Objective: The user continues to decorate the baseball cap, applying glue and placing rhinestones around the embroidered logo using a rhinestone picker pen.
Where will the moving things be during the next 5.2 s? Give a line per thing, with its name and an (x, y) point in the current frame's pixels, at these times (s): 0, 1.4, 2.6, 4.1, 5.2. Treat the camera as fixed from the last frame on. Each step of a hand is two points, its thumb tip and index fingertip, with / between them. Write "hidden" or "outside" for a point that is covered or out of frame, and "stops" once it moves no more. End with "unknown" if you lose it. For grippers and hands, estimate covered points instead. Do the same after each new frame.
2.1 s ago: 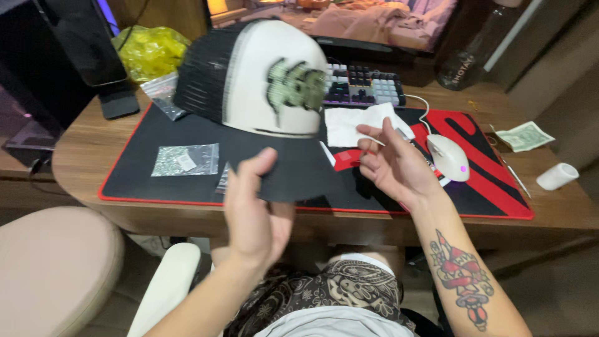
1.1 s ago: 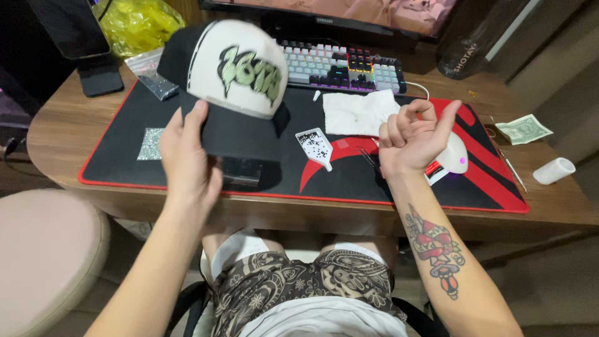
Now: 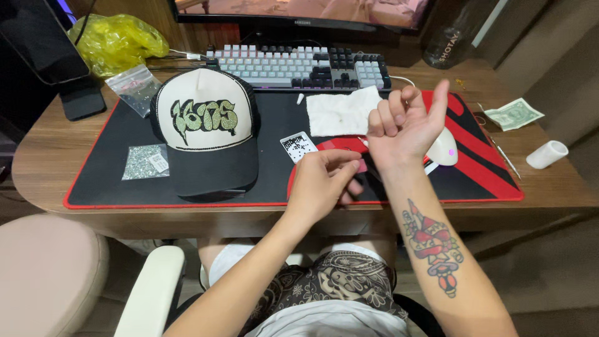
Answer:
black and white baseball cap: (206, 129) (200, 104) (221, 78) (333, 145) (335, 156)
B-7000 glue tube: (430, 166) hidden (426, 96) (514, 182) (467, 226)
small pink wax square: (361, 166) (345, 178) (345, 178) hidden hidden
left hand: (357, 168)/(362, 159) (135, 127)/(170, 131) (171, 116)/(186, 84) (304, 229)/(308, 214) (306, 244)/(339, 188)
right hand: (448, 87)/(404, 96) (355, 137)/(353, 130) (414, 93)/(456, 28) (451, 165)/(449, 111) (394, 205)/(392, 171)

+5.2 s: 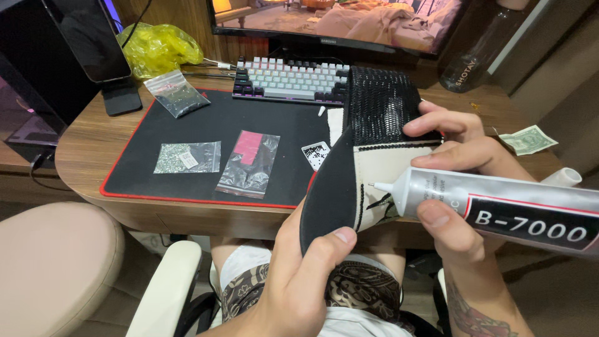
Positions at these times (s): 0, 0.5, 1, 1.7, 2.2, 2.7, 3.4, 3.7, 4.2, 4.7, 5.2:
B-7000 glue tube: (501, 210) (500, 209) (495, 204) (495, 203) (495, 202) (494, 200) (492, 200) stops
right hand: (425, 201)/(424, 172) (418, 200)/(421, 171) (415, 195)/(416, 169) (416, 197)/(419, 170) (414, 196)/(414, 168) (414, 194)/(414, 167) (413, 193)/(413, 167) (413, 193)/(411, 168) (411, 196)/(404, 167) (412, 197)/(407, 170) (411, 192)/(407, 166)

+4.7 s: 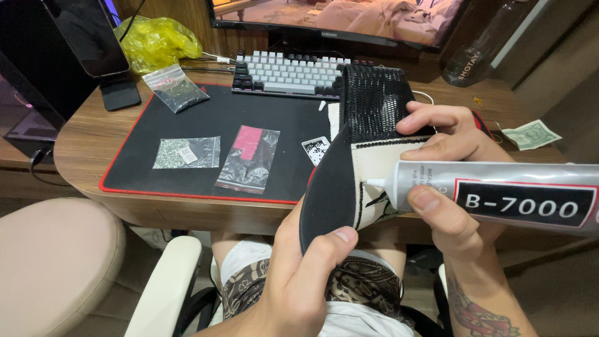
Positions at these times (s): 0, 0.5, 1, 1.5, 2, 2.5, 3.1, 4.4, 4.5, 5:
black and white baseball cap: (362, 156) (363, 156) (362, 156) (362, 156) (363, 156) (362, 157) (361, 158) (135, 86) (140, 84) (135, 87)
B-7000 glue tube: (494, 194) (493, 191) (491, 189) (490, 188) (491, 193) (490, 190) (518, 172) (426, 125) stops
left hand: (345, 229)/(372, 185) (347, 226)/(373, 179) (349, 228)/(375, 179) (348, 228)/(375, 175) (347, 229)/(374, 177) (349, 231)/(378, 181) (336, 222)/(351, 211) (75, 93)/(80, 61) (80, 91)/(87, 59) (66, 89)/(75, 59)
right hand: (414, 191)/(408, 164) (412, 186)/(408, 160) (408, 182)/(410, 151) (411, 181)/(415, 150) (413, 186)/(411, 158) (410, 185)/(415, 153) (484, 158)/(485, 122) (404, 116)/(440, 66) (400, 124)/(432, 77) (399, 121)/(409, 116)

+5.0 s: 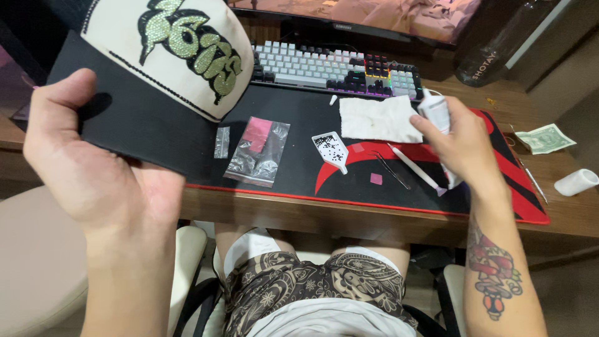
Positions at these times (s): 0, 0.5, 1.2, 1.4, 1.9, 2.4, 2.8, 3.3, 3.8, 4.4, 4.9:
black and white baseball cap: (154, 75) (184, 81) (186, 78) (189, 74) (268, 84) (245, 84) (234, 63) (258, 71) (264, 74) (258, 75) (255, 73)
B-7000 glue tube: (438, 126) (419, 132) (425, 137) (416, 134) (422, 136) (454, 129) (439, 135) stops
white rhinestone picker pen with pink end: (416, 169) (416, 169) (416, 169) (416, 169) (416, 169) (416, 169) (416, 169) (416, 169) (416, 169) (407, 155) (382, 110)
left hand: (84, 75)/(93, 44) (122, 81)/(133, 49) (111, 77)/(127, 45) (145, 81)/(146, 41) (222, 110)/(260, 81) (201, 111)/(225, 89) (190, 99)/(217, 71) (210, 104)/(242, 83) (212, 105)/(246, 84) (208, 103)/(240, 84) (206, 102)/(237, 83)
right hand: (414, 121)/(425, 117) (401, 140)/(420, 126) (398, 148)/(416, 129) (395, 141)/(413, 123) (402, 134)/(416, 120) (403, 143)/(414, 134) (395, 156)/(397, 154) (384, 165)/(390, 166) (408, 154)/(408, 149) (392, 130)/(402, 97) (359, 116)/(349, 123)

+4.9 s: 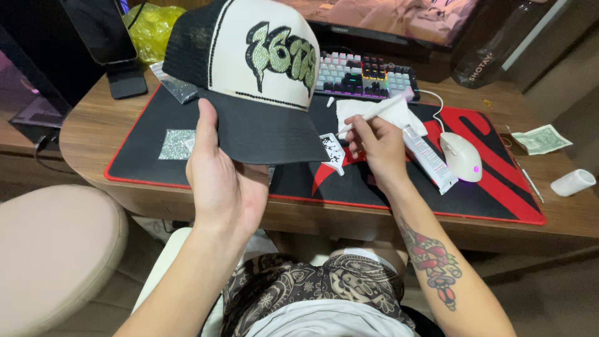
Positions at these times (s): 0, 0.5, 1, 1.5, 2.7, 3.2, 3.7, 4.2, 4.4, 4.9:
black and white baseball cap: (251, 77) (240, 76) (246, 77) (249, 81) (354, 160) (356, 159) stops
white rhinestone picker pen with pink end: (376, 112) (347, 108) (347, 110) (345, 111) (481, 169) (503, 170) (484, 170) (488, 172) (488, 173) (480, 170)
left hand: (202, 106)/(233, 87) (191, 102)/(219, 80) (196, 104)/(224, 84) (199, 105)/(229, 85) (324, 188)/(312, 182) (325, 184)/(311, 177) (326, 179)/(313, 171) stops
right hand: (355, 118)/(345, 125) (321, 126)/(322, 131) (326, 131)/(327, 137) (324, 132)/(325, 140) (391, 167)/(391, 177) (394, 167)/(392, 177) (391, 163)/(386, 174) (389, 166)/(385, 175) stops

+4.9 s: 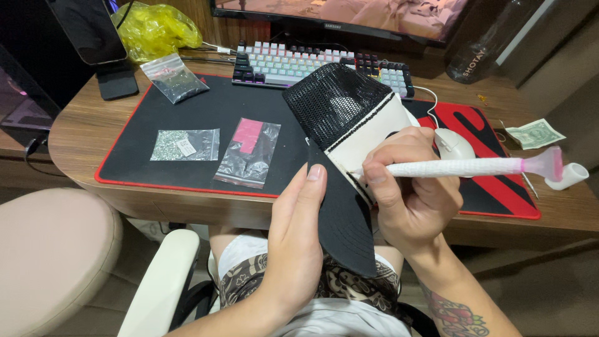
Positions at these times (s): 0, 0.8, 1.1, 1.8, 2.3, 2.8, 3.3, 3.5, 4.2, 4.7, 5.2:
black and white baseball cap: (348, 154) (340, 140) (320, 117) (245, 79) (262, 88) (260, 87) (261, 89) (262, 90) (301, 109) (356, 142) (357, 142)
white rhinestone picker pen with pink end: (459, 168) (464, 136) (478, 110) (383, 113) (369, 118) (365, 115) (363, 116) (362, 117) (440, 102) (460, 155) (460, 156)
left hand: (314, 178)/(305, 170) (308, 155)/(308, 146) (280, 114)/(291, 124) (188, 72)/(199, 82) (202, 81)/(213, 89) (205, 81)/(216, 88) (208, 81)/(219, 88) (211, 80)/(221, 89) (252, 105)/(255, 116) (316, 153)/(330, 139) (329, 154)/(359, 148)
right hand: (375, 164)/(373, 173) (390, 142)/(388, 147) (423, 104)/(417, 107) (348, 123)/(349, 124) (341, 133)/(340, 133) (343, 133)/(345, 137) (342, 136)/(344, 140) (341, 136)/(343, 141) (392, 105)/(388, 110) (383, 146)/(384, 153) (384, 148)/(384, 155)

